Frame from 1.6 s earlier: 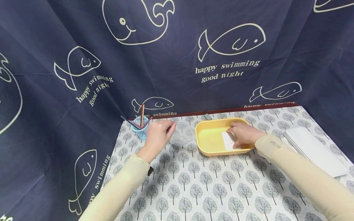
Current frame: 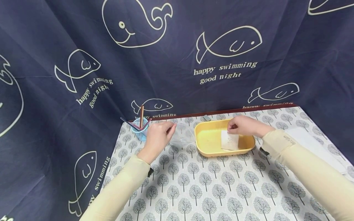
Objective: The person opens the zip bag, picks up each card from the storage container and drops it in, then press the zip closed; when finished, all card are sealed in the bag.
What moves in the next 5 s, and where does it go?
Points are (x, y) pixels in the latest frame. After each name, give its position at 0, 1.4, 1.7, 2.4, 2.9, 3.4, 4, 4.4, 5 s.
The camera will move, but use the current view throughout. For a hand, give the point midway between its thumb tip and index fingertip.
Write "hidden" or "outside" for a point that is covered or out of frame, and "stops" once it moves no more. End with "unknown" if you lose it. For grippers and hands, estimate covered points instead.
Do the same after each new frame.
small white paper card: (230, 140) (195, 123) (191, 126) (184, 133) (182, 137) hidden hidden hidden hidden
right hand: (233, 133) (206, 118) (201, 122) (192, 132) (187, 135) (184, 138) (184, 138) (184, 134) (193, 123)

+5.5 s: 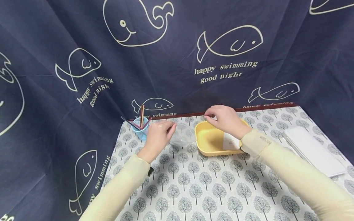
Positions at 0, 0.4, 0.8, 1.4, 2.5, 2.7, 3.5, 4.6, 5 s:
small white paper card: (231, 141) (231, 141) (231, 141) (231, 140) (232, 139) (232, 139) (229, 136) (202, 125) (190, 123)
right hand: (209, 117) (223, 123) (232, 133) (236, 144) (236, 140) (236, 135) (234, 131) (207, 124) (206, 122)

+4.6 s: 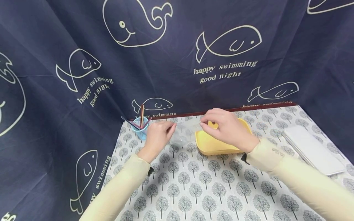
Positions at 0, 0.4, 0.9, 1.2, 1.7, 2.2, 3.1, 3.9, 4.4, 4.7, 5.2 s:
clear plastic zip bag: (182, 135) (180, 136) (181, 136) (181, 136) (180, 136) (179, 136) (180, 136) (178, 136) (173, 139) (174, 139) (175, 143)
small white paper card: (194, 126) (190, 123) (185, 132) (183, 134) hidden hidden hidden hidden hidden hidden hidden
left hand: (178, 126) (177, 127) (177, 127) (177, 127) (178, 126) (178, 127) (177, 126) (171, 124) (166, 130) (165, 134) (170, 131)
right hand: (206, 124) (205, 122) (197, 130) (191, 133) (184, 135) (184, 139) (188, 127) (190, 133) (187, 130) stops

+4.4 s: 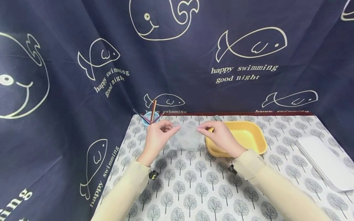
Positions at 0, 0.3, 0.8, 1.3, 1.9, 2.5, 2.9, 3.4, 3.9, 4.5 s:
clear plastic zip bag: (186, 137) (188, 137) (188, 141) (190, 140) (190, 140) (190, 141) (190, 141) (190, 141) (190, 147) hidden
left hand: (180, 127) (179, 131) (184, 128) (190, 130) (190, 130) (189, 132) (186, 131) (185, 134) (183, 140) unknown
right hand: (201, 129) (200, 128) (199, 131) (196, 132) (194, 131) (193, 132) (198, 132) (200, 135) (200, 140) unknown

